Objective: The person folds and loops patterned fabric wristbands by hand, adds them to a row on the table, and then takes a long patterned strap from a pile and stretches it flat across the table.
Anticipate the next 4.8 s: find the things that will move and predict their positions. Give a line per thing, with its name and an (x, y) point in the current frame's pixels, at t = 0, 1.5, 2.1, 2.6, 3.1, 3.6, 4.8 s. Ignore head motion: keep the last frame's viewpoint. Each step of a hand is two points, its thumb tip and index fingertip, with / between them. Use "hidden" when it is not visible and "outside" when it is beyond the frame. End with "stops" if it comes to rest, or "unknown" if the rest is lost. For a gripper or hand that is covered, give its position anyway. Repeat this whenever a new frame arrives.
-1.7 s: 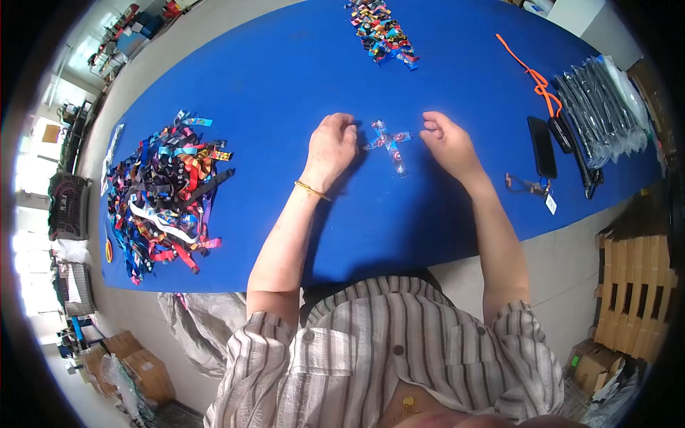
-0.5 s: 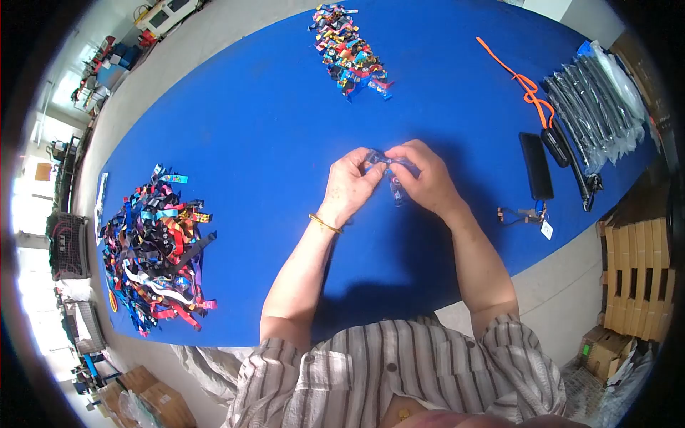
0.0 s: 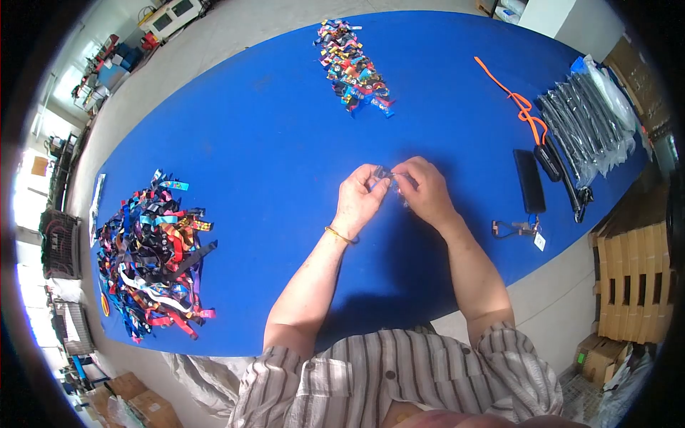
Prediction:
blue patterned fabric wristband: (386, 177) (375, 97) (379, 99) (386, 109) stops
left hand: (386, 181)/(384, 176) (373, 171)/(371, 160) (371, 168)/(370, 159) (367, 168)/(367, 165) (365, 173)/(363, 171) (363, 174)/(363, 172) (192, 268)/(188, 261)
right hand: (400, 177)/(400, 172) (375, 98)/(375, 92) (373, 95)/(373, 90) (358, 144)/(365, 144) (363, 144)/(368, 145) (359, 143)/(365, 149) (358, 145)/(366, 150)

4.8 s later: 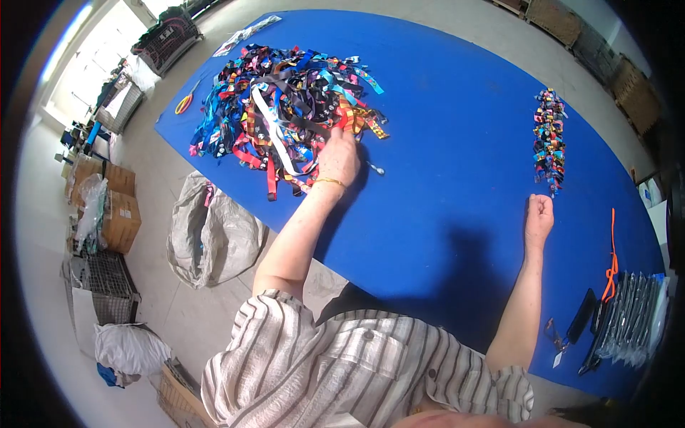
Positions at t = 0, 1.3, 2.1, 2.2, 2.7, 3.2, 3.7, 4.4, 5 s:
black strap with white circles: (358, 152) (499, 201) (480, 208) (479, 209) (484, 212) (489, 215) stops
left hand: (347, 149)/(347, 140) (464, 177)/(471, 171) (414, 169)/(422, 157) (416, 171)/(422, 159) (427, 174)/(423, 160) (425, 175)/(417, 164) (418, 173)/(414, 164) (414, 172)/(411, 165) (415, 172)/(409, 167)
right hand: (533, 195)/(534, 202) (538, 240)/(540, 242) (532, 247)/(534, 247) (533, 248)/(534, 247) (539, 250)/(543, 248) (545, 252)/(549, 251) (549, 253)/(552, 254) (555, 259)/(555, 255) (556, 259)/(556, 255)

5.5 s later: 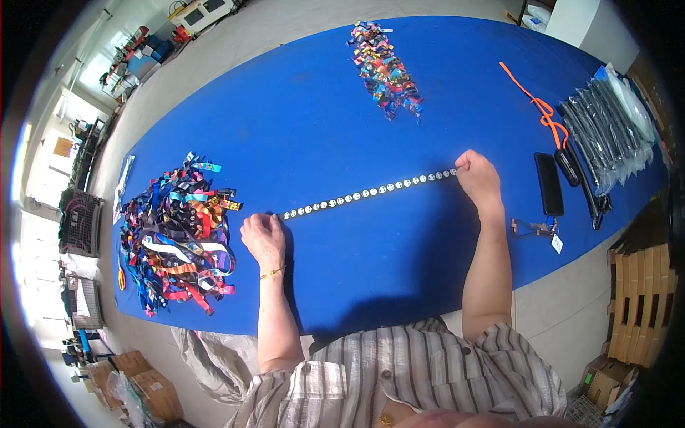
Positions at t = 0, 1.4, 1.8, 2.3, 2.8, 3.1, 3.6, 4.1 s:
left hand: (273, 216)/(267, 221) (367, 221)/(343, 197) (319, 226)/(294, 208) (316, 219)/(293, 208) (317, 219)/(294, 207) (312, 219)/(292, 211) (295, 217)/(282, 217) (297, 214)/(285, 214)
right hand: (465, 168)/(461, 165) (463, 167)/(460, 164) (462, 167)/(459, 164) (464, 166)/(463, 158) (396, 183)/(397, 182) (422, 176)/(424, 176) (452, 168)/(455, 168) (455, 168)/(459, 163)

